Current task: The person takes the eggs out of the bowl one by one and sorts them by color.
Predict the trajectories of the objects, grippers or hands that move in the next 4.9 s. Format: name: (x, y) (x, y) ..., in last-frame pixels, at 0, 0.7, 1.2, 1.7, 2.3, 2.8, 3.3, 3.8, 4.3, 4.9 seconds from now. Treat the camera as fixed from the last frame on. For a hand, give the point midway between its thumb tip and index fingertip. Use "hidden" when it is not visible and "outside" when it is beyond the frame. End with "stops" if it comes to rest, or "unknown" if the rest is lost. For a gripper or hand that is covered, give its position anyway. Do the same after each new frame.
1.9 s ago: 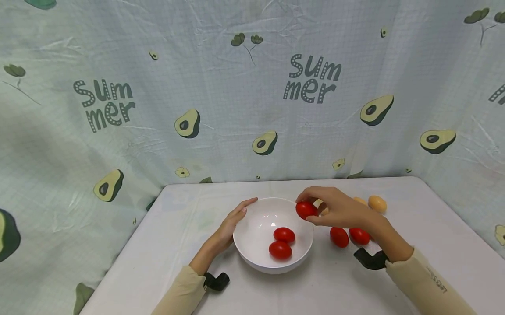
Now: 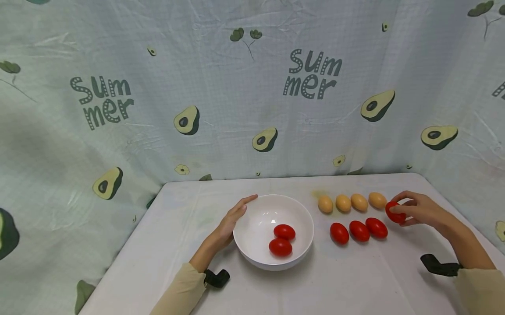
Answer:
red egg: (395, 212) (398, 223) stops
right hand: (389, 205) (388, 218) (388, 219) (388, 218) (381, 208) (357, 207) (322, 205) (282, 208) (267, 221) (269, 233)

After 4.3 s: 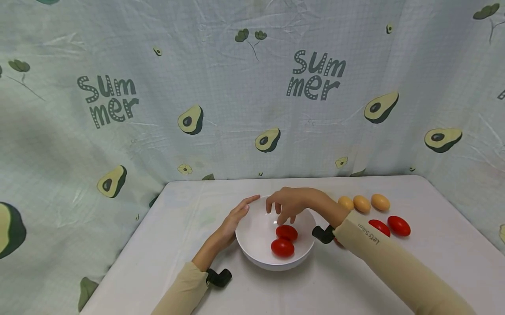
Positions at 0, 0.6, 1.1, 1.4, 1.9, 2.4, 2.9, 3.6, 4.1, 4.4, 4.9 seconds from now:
red egg: (286, 233) (286, 233) (280, 226) (279, 226) (281, 217) (291, 208) (314, 200) (373, 200) (404, 202) (413, 204) (420, 215)
right hand: (270, 221) (272, 232) (270, 230) (270, 230) (272, 221) (283, 211) (306, 203) (363, 202) (392, 202) (401, 202) (408, 211)

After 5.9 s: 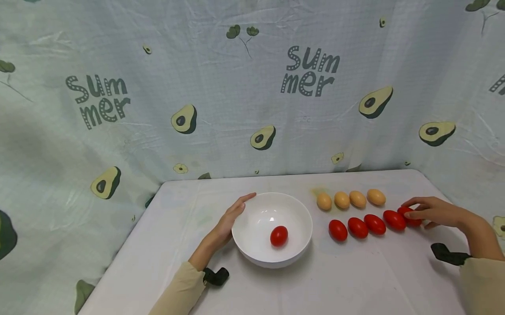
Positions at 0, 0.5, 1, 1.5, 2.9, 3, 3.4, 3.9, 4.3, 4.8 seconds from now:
right hand: (402, 211) (401, 207) (383, 192) (364, 191) (272, 224) (270, 227) (269, 232) (270, 237) stops

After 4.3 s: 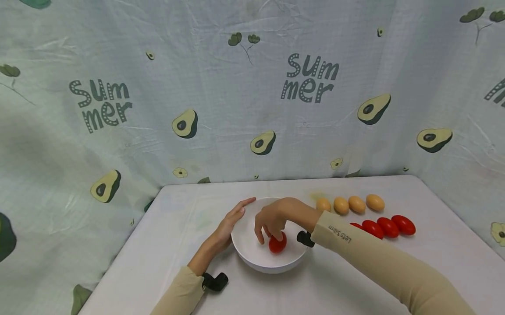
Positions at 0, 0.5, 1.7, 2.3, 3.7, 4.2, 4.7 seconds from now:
red egg: (277, 242) (274, 242) (299, 211) (367, 201) (421, 218) (421, 222) (419, 222)
right hand: (268, 242) (269, 245) (291, 215) (358, 204) (414, 213) stops

